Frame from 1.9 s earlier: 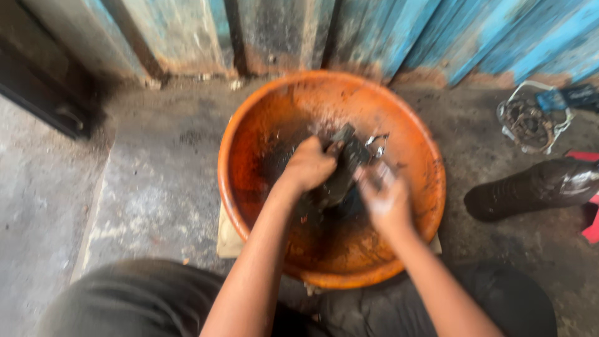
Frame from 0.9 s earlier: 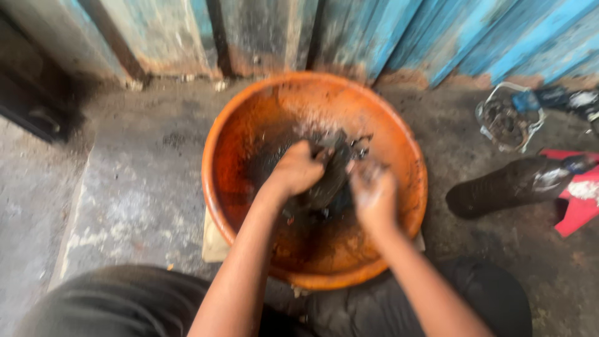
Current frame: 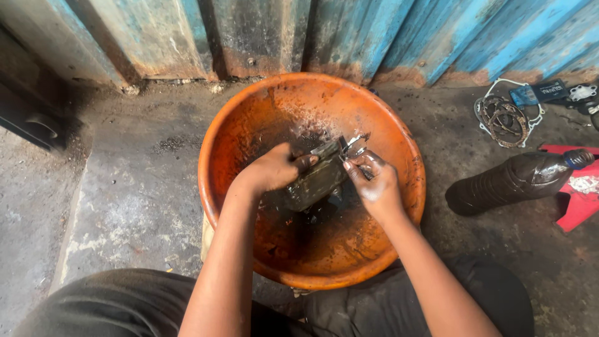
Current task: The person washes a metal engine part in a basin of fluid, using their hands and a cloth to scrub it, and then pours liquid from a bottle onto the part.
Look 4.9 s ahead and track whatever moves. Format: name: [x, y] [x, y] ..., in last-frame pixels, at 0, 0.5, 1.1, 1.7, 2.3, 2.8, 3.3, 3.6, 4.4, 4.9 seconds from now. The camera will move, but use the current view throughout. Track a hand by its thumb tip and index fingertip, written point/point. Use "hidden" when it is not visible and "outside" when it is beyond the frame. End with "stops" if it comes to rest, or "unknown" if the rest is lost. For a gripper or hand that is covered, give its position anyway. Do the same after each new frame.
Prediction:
dark metal engine cover: [316, 178] [318, 175] [314, 178] [322, 173] [322, 171] [321, 170] [323, 167] [323, 168] [321, 161] [316, 174]
left hand: [313, 159]/[300, 157] [311, 156]/[298, 156] [314, 159]/[305, 158] [318, 151]/[314, 151] [319, 147]/[315, 149] [316, 151]/[308, 155] [321, 145]/[309, 149] [319, 143]/[303, 151] stops
right hand: [347, 167]/[349, 166] [354, 169]/[351, 160] [347, 164]/[339, 157] [353, 157]/[348, 145] [353, 170]/[340, 158] [354, 170]/[345, 165] [357, 155]/[356, 154] [355, 192]/[346, 171] [326, 201]/[326, 158] [325, 188]/[332, 149]

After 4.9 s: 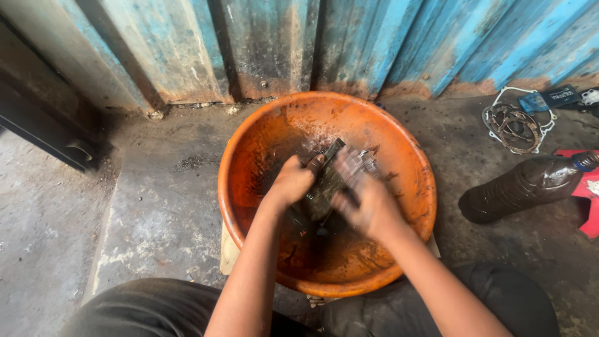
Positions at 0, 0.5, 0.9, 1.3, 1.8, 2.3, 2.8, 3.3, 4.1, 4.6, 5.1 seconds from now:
left hand: [320, 157]/[307, 167] [315, 157]/[306, 162] [282, 139]/[296, 164] [325, 165]/[324, 165] [329, 167]/[322, 164] [323, 168]/[313, 175] [320, 170]/[318, 173] [324, 161]/[316, 161] [327, 161]/[325, 166] [328, 153]/[313, 161] [328, 155]/[320, 158]
right hand: [329, 197]/[336, 161] [327, 226]/[327, 176] [327, 222]/[337, 165] [328, 201]/[347, 154] [300, 247]/[319, 191] [340, 179]/[359, 162] [301, 234]/[328, 178] [327, 236]/[331, 217] [306, 210]/[340, 165] [318, 203]/[342, 158] [317, 213]/[340, 165]

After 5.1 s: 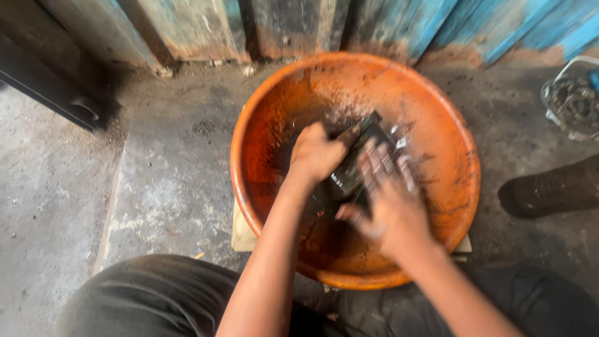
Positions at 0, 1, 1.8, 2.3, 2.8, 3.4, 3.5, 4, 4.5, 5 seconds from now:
left hand: [357, 129]/[346, 133] [351, 135]/[341, 137] [349, 138]/[342, 132] [346, 129]/[331, 136] [347, 136]/[344, 138] [338, 129]/[336, 131] [341, 126]/[338, 132] [345, 128]/[343, 133] stops
right hand: [342, 198]/[372, 143] [352, 161]/[362, 136] [359, 202]/[373, 148] [357, 173]/[379, 138] [333, 207]/[382, 148] [406, 166]/[424, 155] [419, 166]/[402, 169] [447, 172]/[431, 172] [440, 166]/[425, 160] [443, 155]/[437, 153]

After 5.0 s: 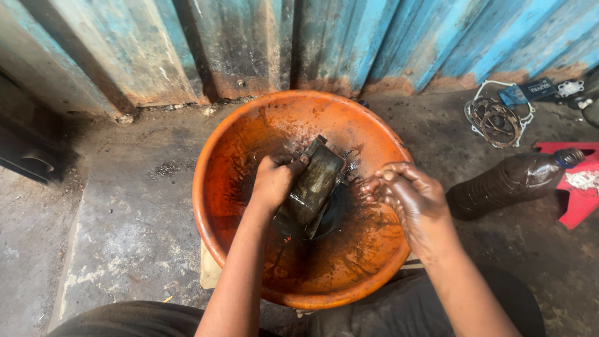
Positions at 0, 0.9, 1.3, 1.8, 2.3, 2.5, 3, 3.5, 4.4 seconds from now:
right hand: [387, 178]/[381, 177] [379, 185]/[372, 183] [378, 186]/[370, 185] [376, 188]/[366, 184] [370, 190]/[362, 190] [369, 190]/[362, 189] [351, 191]/[346, 192] [342, 203]/[337, 206] [353, 230]/[342, 235]

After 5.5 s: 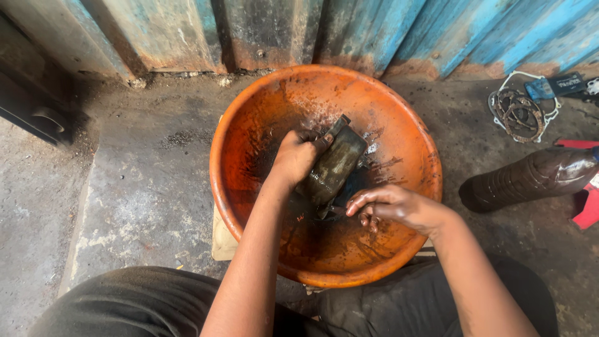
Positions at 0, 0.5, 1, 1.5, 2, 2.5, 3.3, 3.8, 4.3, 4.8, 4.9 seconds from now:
small dark scrubbing piece: [340, 212] [352, 182] [355, 178] [355, 171] [360, 155] [352, 149] [380, 139] [371, 146] [381, 140] [387, 156] [392, 155]
right hand: [366, 213]/[353, 214] [367, 190]/[356, 186] [371, 181]/[364, 181] [369, 175]/[362, 170] [367, 162]/[362, 159] [373, 176]/[356, 155] [391, 165]/[380, 149] [368, 165]/[366, 156] [387, 153]/[383, 140] [392, 158]/[386, 145] [398, 156]/[384, 144]

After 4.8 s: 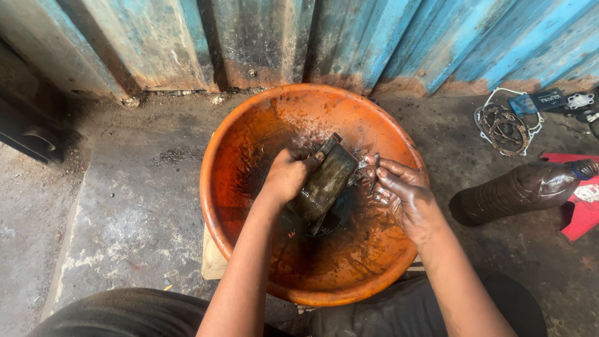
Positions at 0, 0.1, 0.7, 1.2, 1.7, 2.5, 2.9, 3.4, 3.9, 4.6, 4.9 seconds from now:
small dark scrubbing piece: [374, 174] [378, 173] [381, 176] [379, 175] [369, 162] [348, 165] hidden hidden hidden hidden hidden
left hand: [320, 156]/[307, 157] [319, 157]/[307, 157] [320, 157]/[308, 157] [320, 156]/[307, 157] [322, 157]/[310, 160] [321, 158]/[312, 159] [320, 156]/[310, 157] [322, 156]/[310, 158] [321, 157]/[318, 163] [321, 161]/[313, 164] [321, 161]/[314, 158]
right hand: [381, 174]/[375, 161] [386, 172]/[373, 160] [390, 173]/[382, 169] [387, 176]/[379, 169] [371, 173]/[370, 166] [358, 165]/[355, 161] [345, 187]/[341, 176] [333, 211]/[330, 187] [352, 169]/[351, 155] [345, 184]/[341, 167] [345, 181]/[350, 162]

